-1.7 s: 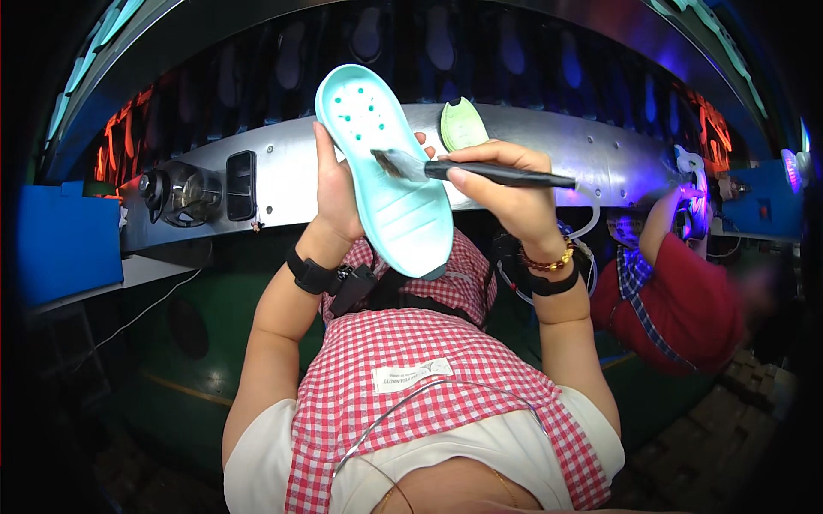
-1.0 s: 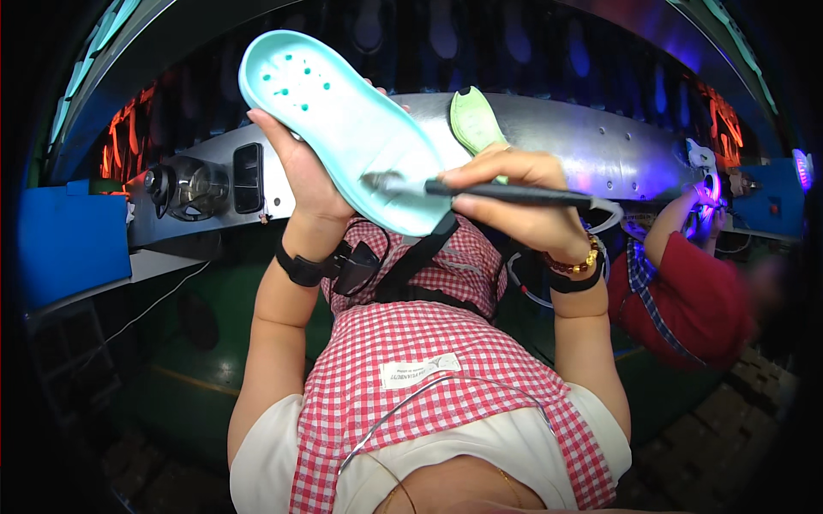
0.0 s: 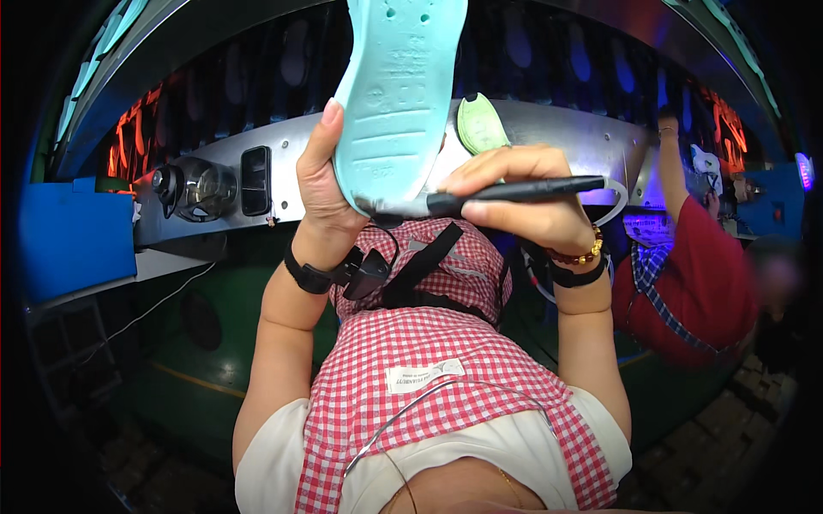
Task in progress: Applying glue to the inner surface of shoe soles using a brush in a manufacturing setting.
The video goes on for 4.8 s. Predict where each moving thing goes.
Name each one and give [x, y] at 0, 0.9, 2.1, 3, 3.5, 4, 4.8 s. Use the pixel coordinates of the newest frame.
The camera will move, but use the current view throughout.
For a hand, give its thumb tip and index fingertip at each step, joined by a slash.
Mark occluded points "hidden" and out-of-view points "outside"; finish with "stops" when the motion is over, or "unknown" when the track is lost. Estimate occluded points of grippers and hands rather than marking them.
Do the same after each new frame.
black-handled glue brush: [478, 197] [531, 228] [591, 166] [530, 175] [536, 184] [543, 173] [461, 128]
turquoise shoe sole: [399, 93] [451, 182] [462, 29] hidden hidden hidden hidden
turquoise shoe sole: hidden hidden outside outside outside outside [413, 180]
left hand: [324, 104]/[378, 81] [411, 145]/[440, 159] [371, 31]/[428, 29] unknown
right hand: [476, 198]/[463, 175] [520, 239]/[500, 235] [602, 178]/[599, 160] [531, 175]/[524, 163] [533, 184]/[527, 170] [537, 171]/[534, 160] [456, 127]/[450, 112]

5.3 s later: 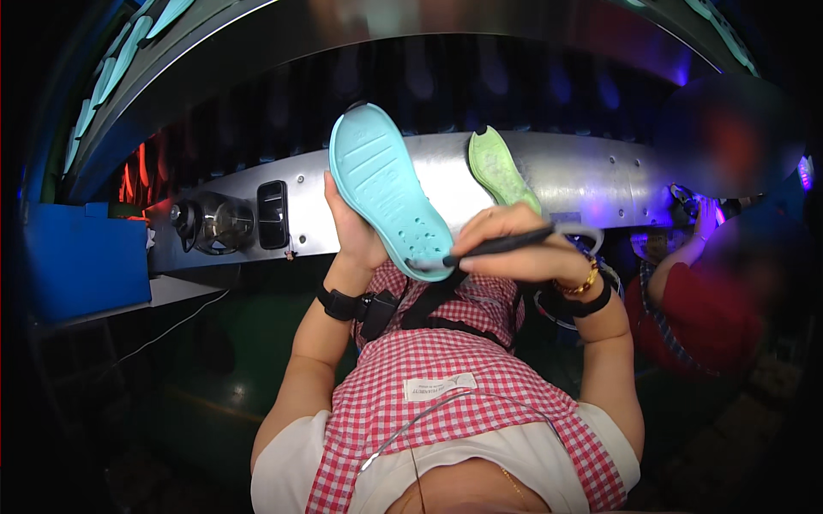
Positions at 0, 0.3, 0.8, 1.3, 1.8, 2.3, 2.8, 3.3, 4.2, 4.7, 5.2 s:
black-handled glue brush: [482, 249] [479, 236] [491, 249] [490, 219] [510, 275] [512, 254] [519, 249] [504, 275] [478, 233] [492, 238] [515, 271]
turquoise shoe sole: [388, 193] [419, 205] [370, 175] [374, 147] [465, 175] [439, 217] [393, 196] [390, 200] [405, 144] [414, 137] [479, 197]
left hand: [330, 173]/[389, 151] [354, 173]/[422, 153] [293, 181]/[367, 130] [302, 170]/[374, 123] [405, 171]/[447, 173] [380, 194]/[418, 200] [315, 160]/[387, 141] [313, 169]/[394, 145] [337, 163]/[415, 137] [348, 151]/[402, 129] [430, 170]/[466, 181]
right hand: [470, 262]/[458, 250] [460, 239]/[447, 225] [481, 265]/[470, 249] [489, 226]/[478, 208] [507, 302]/[489, 287] [521, 269]/[507, 260] [522, 259]/[516, 235] [477, 280]/[463, 260] [475, 239]/[465, 220] [487, 248]/[472, 228] [506, 287]/[489, 278]

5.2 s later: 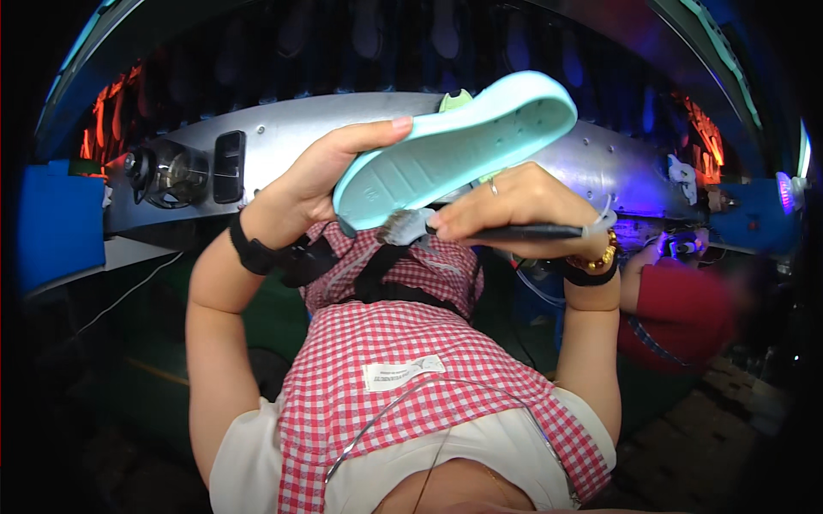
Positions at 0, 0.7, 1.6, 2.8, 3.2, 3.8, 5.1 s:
black-handled glue brush: [482, 231] [525, 195] [542, 190] [518, 188] [522, 187] [524, 186] [488, 165]
turquoise shoe sole: [450, 152] [429, 169] [444, 91] hidden hidden hidden hidden
turquoise shoe sole: hidden hidden hidden hidden hidden outside [376, 151]
left hand: [400, 119]/[437, 135] [395, 141]/[417, 155] [375, 77]/[415, 92] outside outside outside [299, 124]/[377, 109]
right hand: [471, 248]/[454, 236] [518, 206]/[505, 192] [549, 203]/[543, 179] [519, 188]/[510, 174] [522, 183]/[513, 170] [524, 184]/[515, 170] [487, 177]/[480, 153]

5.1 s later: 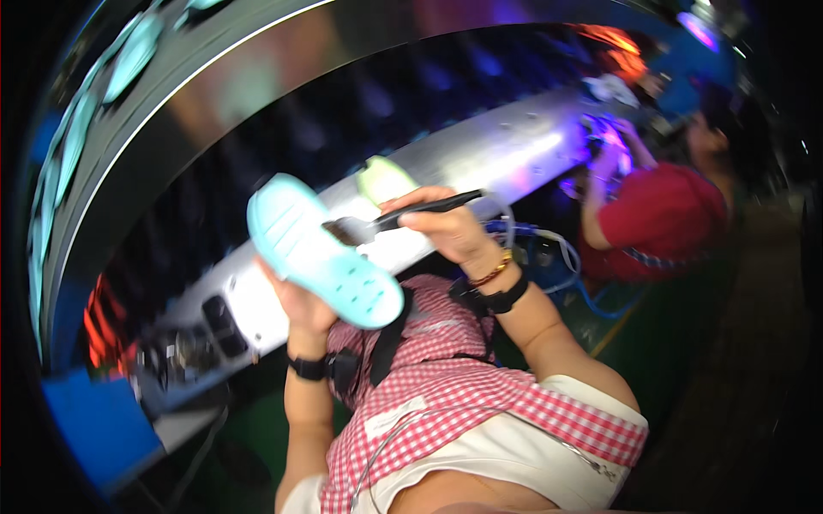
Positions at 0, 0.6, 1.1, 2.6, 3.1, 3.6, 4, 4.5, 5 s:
black-handled glue brush: [403, 216] [323, 219] [354, 211] [370, 260] [379, 292] [399, 270] [398, 264] [405, 292] [396, 321]
turquoise shoe sole: [321, 252] [332, 255] [321, 263] [253, 251] [332, 222] [338, 262] [326, 266] [279, 276] [286, 277]
left hand: [257, 261]/[304, 221] [272, 259]/[313, 218] [262, 261]/[318, 219] [194, 288]/[229, 216] [279, 257]/[316, 237] [283, 271]/[317, 259] [249, 292]/[281, 275] [213, 288]/[252, 241] [226, 288]/[267, 234]
right hand: [407, 226]/[392, 210] [313, 234]/[303, 218] [344, 224]/[330, 211] [376, 263]/[360, 253] [385, 309]/[360, 299] [400, 288]/[378, 287] [413, 273]/[391, 267] [411, 302]/[390, 293] [386, 327]/[370, 322]

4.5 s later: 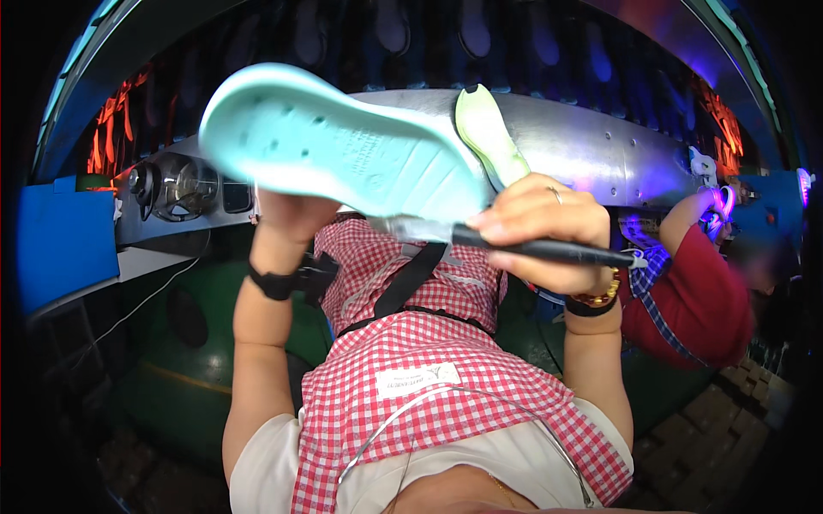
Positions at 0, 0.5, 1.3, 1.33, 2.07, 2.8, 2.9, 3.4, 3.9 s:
black-handled glue brush: [502, 243] [461, 263] [497, 169] [491, 179] [484, 212] [455, 189] [457, 206] [479, 190] [511, 246]
turquoise shoe sole: [345, 148] [348, 152] hidden hidden [368, 112] [379, 91] [377, 94] [391, 88] [454, 148]
left hand: [260, 128]/[333, 97] [272, 135]/[352, 98] unknown
right hand: [496, 255]/[490, 236] [445, 264]/[434, 251] [458, 214]/[450, 193] [457, 221]/[449, 200] [467, 234]/[455, 212] [461, 191]/[449, 172] [458, 209]/[447, 186] [469, 208]/[458, 185] [498, 255]/[480, 247]

